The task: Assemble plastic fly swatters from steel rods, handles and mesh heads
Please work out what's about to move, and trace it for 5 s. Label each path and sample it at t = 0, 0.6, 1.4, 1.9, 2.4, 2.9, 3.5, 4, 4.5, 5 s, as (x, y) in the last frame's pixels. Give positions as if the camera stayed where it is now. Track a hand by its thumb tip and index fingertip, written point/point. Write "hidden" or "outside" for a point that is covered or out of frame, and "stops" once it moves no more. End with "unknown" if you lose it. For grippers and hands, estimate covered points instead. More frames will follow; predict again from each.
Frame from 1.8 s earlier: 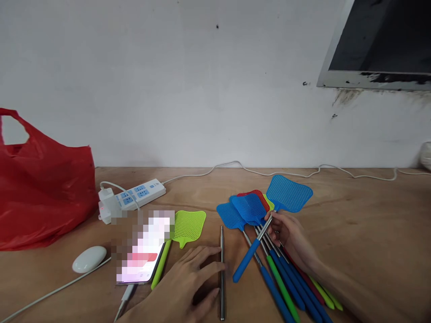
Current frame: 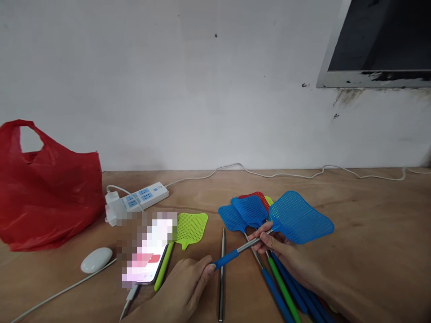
blue mesh swatter head: (300, 217) (307, 196) (290, 201) (265, 204) (247, 211) (233, 236) (222, 264) (203, 243) (220, 285) (224, 245)
blue swatter handle: (217, 266) (205, 262) (184, 253) (172, 249) stops
steel rod: (242, 249) (267, 235) (261, 260) (302, 273) (308, 275) (306, 282) (302, 281) (299, 280) (297, 282) (301, 275)
left hand: (214, 265)/(208, 288) (207, 265)/(205, 271) (192, 246)/(192, 240) (211, 270)/(210, 283) (209, 264)/(212, 269) (200, 251)/(204, 221) (195, 256)/(211, 257) (198, 229)/(195, 240) (216, 252)/(214, 264) (209, 243)/(208, 237)
right hand: (261, 233)/(258, 235) (278, 209)/(278, 215) (263, 224)/(263, 234) (270, 213)/(266, 229) (262, 223)/(261, 241) (258, 245)/(273, 270) (253, 273)/(275, 297) (254, 244)/(265, 270) (255, 248)/(244, 266) (258, 239)/(245, 244)

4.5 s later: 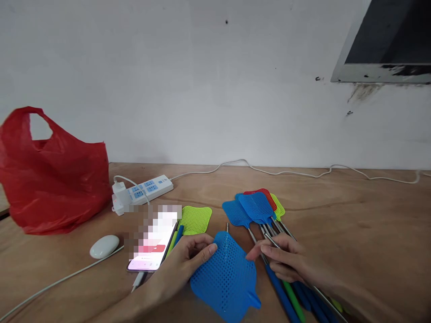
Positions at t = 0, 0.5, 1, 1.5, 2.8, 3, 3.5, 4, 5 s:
blue mesh swatter head: (224, 277) (228, 238) (223, 230) (197, 221) (209, 222) stops
steel rod: (303, 279) (307, 272) (304, 272) (305, 269) (277, 252) (274, 252) (274, 253) (271, 246) (259, 238)
left hand: (221, 245)/(218, 256) (214, 236)/(212, 230) (211, 233)/(214, 228) (189, 219)/(192, 211) (204, 238)/(210, 229) (200, 235)/(205, 230) (201, 234)/(205, 234) (210, 264)/(220, 269) (219, 264)/(223, 267)
right hand: (260, 243)/(248, 260) (264, 235)/(249, 239) (263, 236)/(248, 231) (269, 219)/(258, 228) (281, 208)/(273, 232) (278, 210)/(271, 234) (278, 211)/(271, 234) (277, 212)/(272, 230) (270, 216)/(265, 227)

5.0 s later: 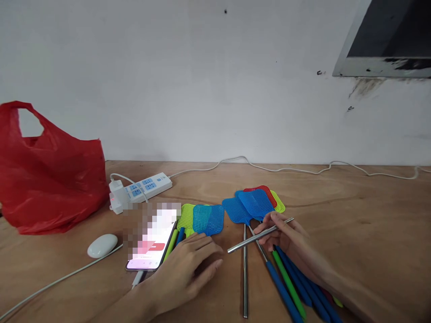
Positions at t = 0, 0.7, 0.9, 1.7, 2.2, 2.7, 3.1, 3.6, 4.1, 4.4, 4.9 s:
steel rod: (260, 236) (243, 241) (242, 242) (237, 240) (239, 231) (236, 235) (238, 238) (243, 243) (240, 242) (220, 250) (228, 263)
left hand: (219, 263)/(224, 265) (216, 254)/(209, 271) (218, 256)/(210, 276) (216, 257)/(209, 273) (213, 253)/(209, 270) (216, 253)/(211, 268) (217, 257)/(210, 275) (218, 265)/(212, 282) (219, 263)/(212, 283) (216, 260)/(202, 278) (208, 238)/(204, 218)
right hand: (271, 214)/(266, 225) (261, 231)/(262, 235) (266, 227)/(265, 230) (273, 212)/(272, 209) (280, 212)/(271, 210) (278, 222)/(267, 216) (269, 221)/(270, 221) (271, 224)/(271, 229) (268, 221)/(268, 224) (268, 217)/(267, 221) (264, 225)/(263, 230)

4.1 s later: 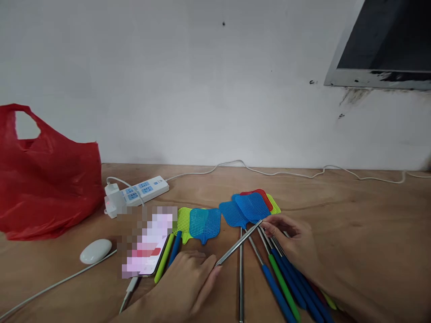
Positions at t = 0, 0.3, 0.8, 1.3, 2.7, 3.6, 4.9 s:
steel rod: (236, 246) (217, 254) (240, 278) stops
blue mesh swatter head: (233, 214) (233, 214) (233, 214) (233, 214) (233, 214) (236, 196) (288, 205)
blue swatter handle: (278, 294) (278, 294) (278, 294) (278, 294) (278, 294) (296, 283) (220, 266)
steel rod: (259, 259) (259, 259) (259, 259) (259, 259) (259, 259) (272, 245) (241, 248)
left hand: (216, 267)/(208, 288) (212, 264)/(198, 283) (204, 242)/(201, 221) (203, 257)/(222, 249) (223, 296)/(244, 278) (221, 294)/(244, 283) (220, 272)/(215, 282)
right hand: (264, 224)/(264, 228) (264, 221)/(263, 225) (260, 228)/(259, 233) (260, 230)/(258, 236) (257, 249)/(266, 256) (261, 228)/(259, 230) (268, 222)/(264, 222)

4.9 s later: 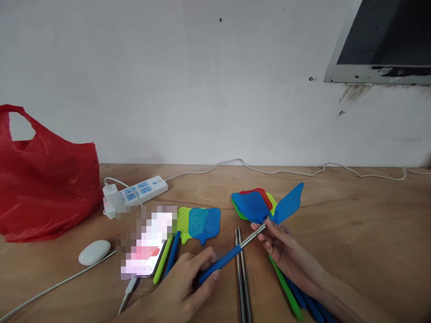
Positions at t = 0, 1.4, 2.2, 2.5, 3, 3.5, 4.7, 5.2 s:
blue mesh swatter head: (288, 204) (288, 203) (290, 199) (287, 203) (278, 212) (288, 215) (293, 224) (315, 196)
blue swatter handle: (219, 266) (204, 276) (205, 267) (204, 269) (204, 272) (211, 275) (206, 256) (197, 246)
steel rod: (239, 248) (231, 254) (235, 244) (232, 246) (228, 252) (231, 258) (231, 248) (251, 224)
left hand: (219, 272)/(214, 282) (226, 267)/(219, 277) (220, 263)/(217, 277) (218, 266)/(217, 275) (219, 267)/(220, 273) (221, 273)/(222, 283) (210, 260)/(209, 264) (200, 247)/(197, 265)
right hand: (267, 221)/(263, 221) (262, 219)/(262, 223) (276, 205)/(275, 213) (268, 213)/(274, 224) (260, 223)/(263, 239) (250, 236)/(247, 241) (245, 247)/(242, 254) (268, 215)/(256, 218)

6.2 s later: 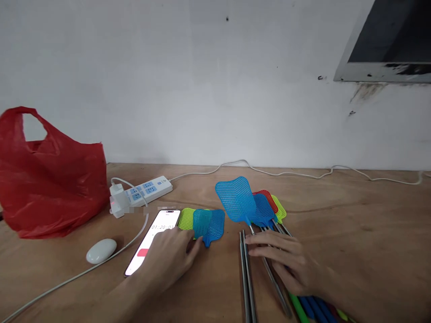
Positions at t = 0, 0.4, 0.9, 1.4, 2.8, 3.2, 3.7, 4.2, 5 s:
blue mesh swatter head: (236, 199) (249, 192) (213, 222) (222, 250) (229, 228) (212, 224) (212, 229) (213, 225) (213, 225)
steel rod: (271, 274) (280, 263) (284, 266) (298, 293) (299, 276) (296, 271) (283, 265) (279, 261) (247, 243)
left hand: (197, 237)/(185, 254) (208, 237)/(193, 256) (195, 230)/(196, 204) (205, 242)/(205, 251) (212, 237)/(213, 219) (208, 233)/(213, 228) (203, 237)/(208, 229) (213, 254)/(221, 240) (217, 261)/(214, 267)
right hand: (273, 256)/(250, 260) (265, 232)/(273, 230) (264, 245)/(249, 230) (251, 266)/(256, 292) (260, 242)/(244, 236) (261, 227)/(256, 239) (275, 213)/(279, 240) (278, 211)/(276, 234) (264, 230)/(254, 235)

